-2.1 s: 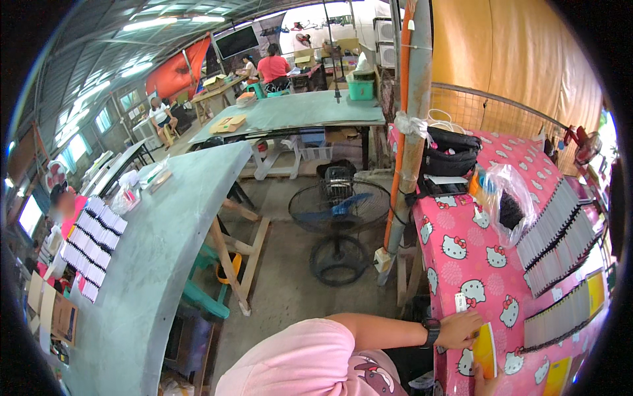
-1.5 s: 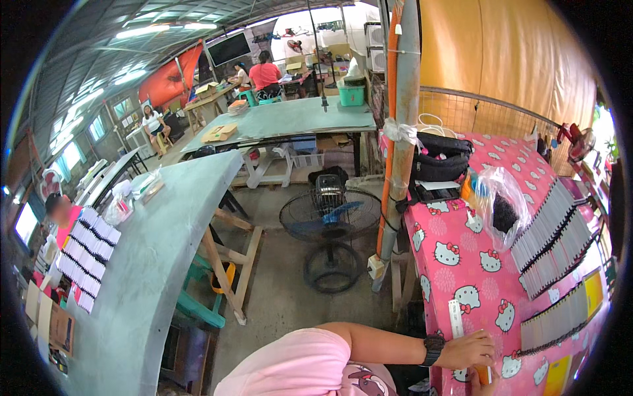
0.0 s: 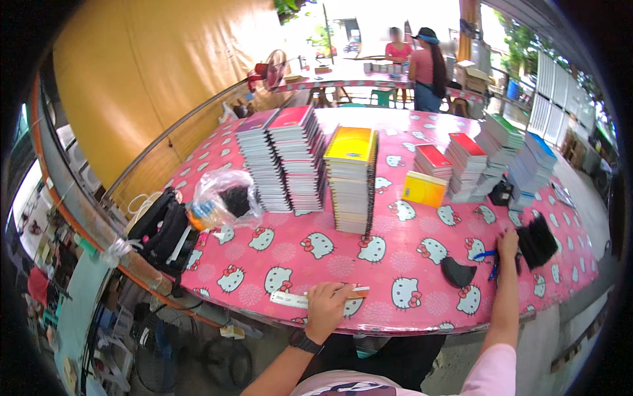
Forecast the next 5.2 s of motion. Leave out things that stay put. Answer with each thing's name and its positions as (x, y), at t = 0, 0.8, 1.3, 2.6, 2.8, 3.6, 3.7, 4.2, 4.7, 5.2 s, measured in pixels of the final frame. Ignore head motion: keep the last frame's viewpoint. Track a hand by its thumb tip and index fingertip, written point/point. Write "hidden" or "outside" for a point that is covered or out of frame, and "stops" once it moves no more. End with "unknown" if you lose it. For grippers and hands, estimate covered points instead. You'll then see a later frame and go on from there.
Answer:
yellow notebook: (341, 294) (349, 279) (341, 275) (351, 282) (349, 284) (352, 286) (355, 287) (352, 288) (360, 288) (362, 288)
curved black rubber pad: (457, 272) (457, 272) (457, 272) (457, 272) (457, 272) (408, 282) (400, 283) (381, 277) (369, 266) (353, 266)
black spiral coil: hidden (403, 260) (386, 272) (395, 290) (401, 294) (399, 304) (401, 312) (388, 301) (374, 290) (368, 285)
left hand: (345, 296)/(352, 285) (353, 280)/(360, 272) (346, 277)/(354, 268) (379, 292)/(381, 279) (376, 295)/(379, 284) (376, 301)/(374, 288) (373, 299)/(368, 285) (361, 296)/(353, 272) (355, 287)/(342, 274) (357, 285)/(346, 270)
right hand: (500, 235)/(506, 231) (401, 265)/(402, 251) (384, 273)/(380, 270) (388, 291)/(393, 285) (426, 268)/(434, 256) (414, 284)/(407, 277) (409, 286)/(397, 284) (382, 279)/(388, 276) (382, 264)/(374, 268) (360, 264)/(358, 265)

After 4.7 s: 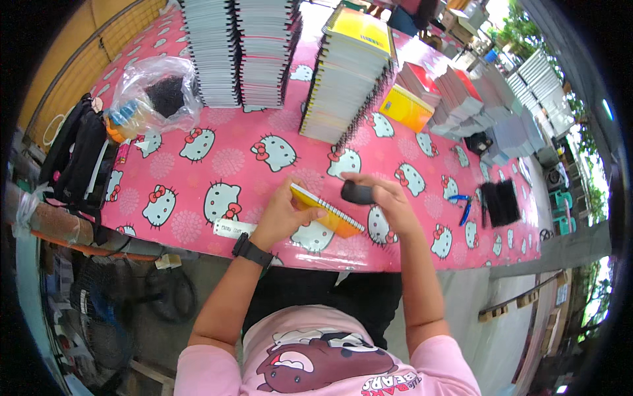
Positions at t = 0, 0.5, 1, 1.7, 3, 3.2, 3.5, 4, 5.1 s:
yellow notebook: (327, 213) (330, 213) (332, 207) (351, 209) (410, 100) (381, 2) (365, 28) (370, 24) (374, 28)
curved black rubber pad: (358, 193) (334, 189) (393, 198) (405, 199) stops
black spiral coil: (346, 218) (336, 212) (335, 195) (390, 215) (475, 135) (416, 20) (395, 40) (399, 36) (403, 41)
left hand: (321, 212)/(305, 193) (324, 209)/(308, 188) (318, 193)/(310, 181) (344, 196)/(335, 186) (385, 104)/(350, 54) outside (340, 4)/(341, 7) (318, 5)/(320, 4) (238, 26)/(250, 5)
right hand: (371, 191)/(352, 192) (337, 185)/(328, 184) (385, 207)/(397, 189) (346, 201)/(356, 181) (431, 67)/(429, 61) outside (381, 14)/(366, 16) (391, 18)/(366, 19) (402, 88)/(408, 83)

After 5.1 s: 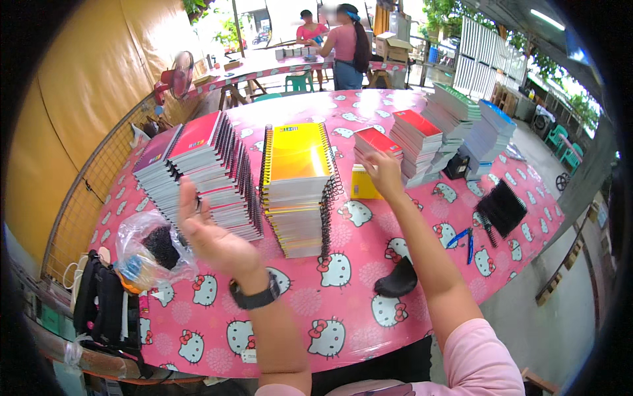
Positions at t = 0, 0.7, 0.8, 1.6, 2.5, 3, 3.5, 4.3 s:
yellow notebook: (368, 184) (380, 240) (381, 243) (374, 285) (374, 289) (375, 289) (367, 294) (370, 299)
curved black rubber pad: (398, 280) (398, 280) (398, 280) (398, 280) (398, 280) (398, 280) (398, 280) (408, 246)
black spiral coil: hidden hidden hidden (478, 222) (450, 258) (422, 284) (416, 289) (414, 318)
left hand: (181, 225)/(183, 188) (395, 243)/(399, 224) (390, 248)/(393, 231) (368, 287)/(377, 277) (377, 289)/(375, 283) (380, 289)/(377, 283) (401, 306)/(398, 295) (401, 311)/(398, 301)
right hand: (361, 166)/(364, 157) (393, 242)/(400, 233) (391, 247)/(398, 235) (473, 222)/(481, 217) (452, 252)/(445, 241) (417, 288)/(413, 280) (414, 279)/(407, 267) (400, 259)/(409, 238)

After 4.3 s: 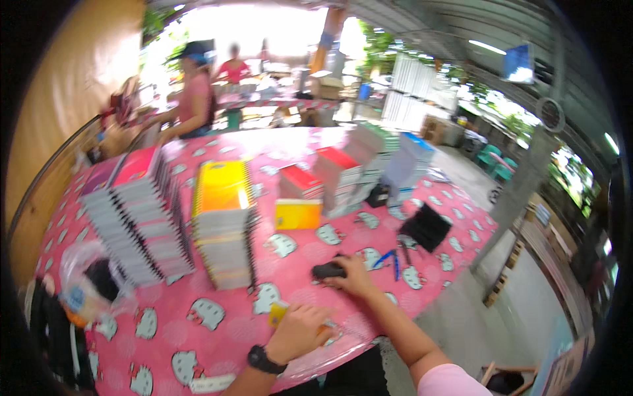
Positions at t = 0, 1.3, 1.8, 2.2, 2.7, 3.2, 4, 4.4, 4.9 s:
yellow notebook: (300, 323) (297, 324) (307, 332) (308, 331) (309, 331) (315, 329) (320, 335) (305, 314) (218, 186)
curved black rubber pad: (329, 270) (334, 310) (328, 319) (322, 315) (306, 309) (328, 289) stops
black spiral coil: (346, 334) (343, 331) (344, 338) (334, 332) (324, 326) (320, 310) (315, 313) (254, 250) (199, 177)
left hand: (332, 329)/(327, 320) (298, 328)/(280, 293) (303, 331)/(288, 320) (302, 330)/(289, 321) (304, 330)/(291, 316) (308, 316)/(297, 310) (305, 321)/(290, 325) (254, 271)/(240, 253) (190, 197)/(180, 193)
right hand: (324, 284)/(331, 264) (349, 311)/(327, 310) (341, 322)/(328, 315) (326, 315)/(314, 311) (313, 315)/(307, 299) (308, 318)/(307, 301) (315, 324)/(316, 314) (325, 288)/(330, 253) (254, 172)/(256, 163)

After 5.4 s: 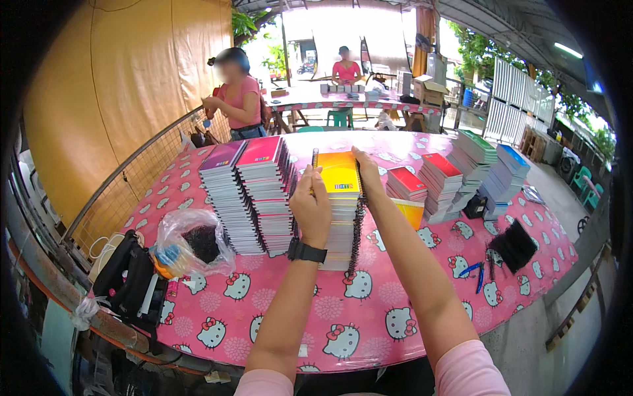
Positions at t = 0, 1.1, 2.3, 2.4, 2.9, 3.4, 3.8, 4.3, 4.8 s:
yellow notebook: (409, 214) (404, 211) (361, 321) (361, 322) (369, 322) (371, 323) (371, 322) (370, 323) (365, 323)
black spiral coil: hidden hidden hidden hidden (480, 252) (493, 257) (493, 258) (486, 263) (448, 291)
left hand: (316, 175)/(313, 167) (319, 281)/(314, 275) (353, 312)/(346, 295) (365, 318)/(369, 301) (373, 323)/(387, 312) (375, 323)/(388, 313) (378, 321)/(388, 312) (376, 324)/(387, 313) (379, 325)/(384, 317)
right hand: (354, 146)/(344, 152) (427, 208)/(427, 203) (381, 312)/(387, 302) (379, 312)/(383, 303) (484, 257)/(488, 253) (499, 264)/(501, 257) (502, 260)/(503, 253) (491, 266)/(493, 263) (452, 294)/(446, 286)

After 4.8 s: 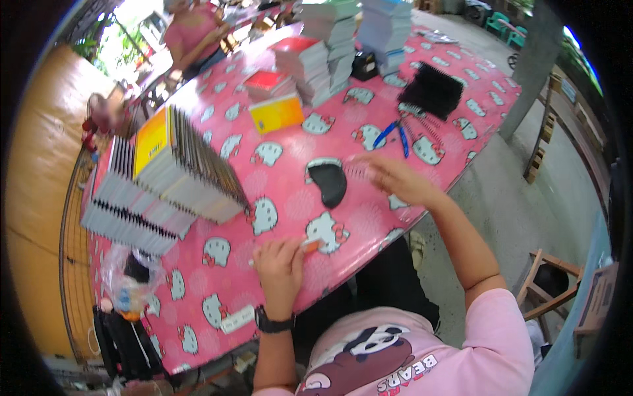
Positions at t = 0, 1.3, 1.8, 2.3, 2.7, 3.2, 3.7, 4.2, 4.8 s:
yellow notebook: (291, 252) (290, 264) (285, 261) (289, 261) (303, 256) (295, 260) (308, 255) (309, 250) (293, 249)
curved black rubber pad: (329, 183) (329, 183) (320, 190) (330, 193) (337, 231) (322, 233) (312, 238) (314, 195) (295, 202)
black spiral coil: (364, 173) (345, 237) (351, 245) (349, 246) (352, 248) (327, 256) (336, 245) (312, 244) (303, 242)
left hand: (304, 249)/(303, 238) (328, 252)/(322, 240) (327, 252)/(317, 244) (331, 256)/(317, 244) (314, 257)/(300, 247) (298, 254)/(265, 233) (300, 257)/(283, 252) (301, 253)/(285, 247) (298, 252)/(282, 248)
right hand: (370, 175)/(360, 168) (338, 237)/(324, 225) (329, 212)/(308, 177) (338, 206)/(326, 193) (352, 232)/(334, 232) (333, 235)/(320, 233) (316, 238)/(309, 232) (319, 209)/(316, 182) (287, 261)/(285, 243)

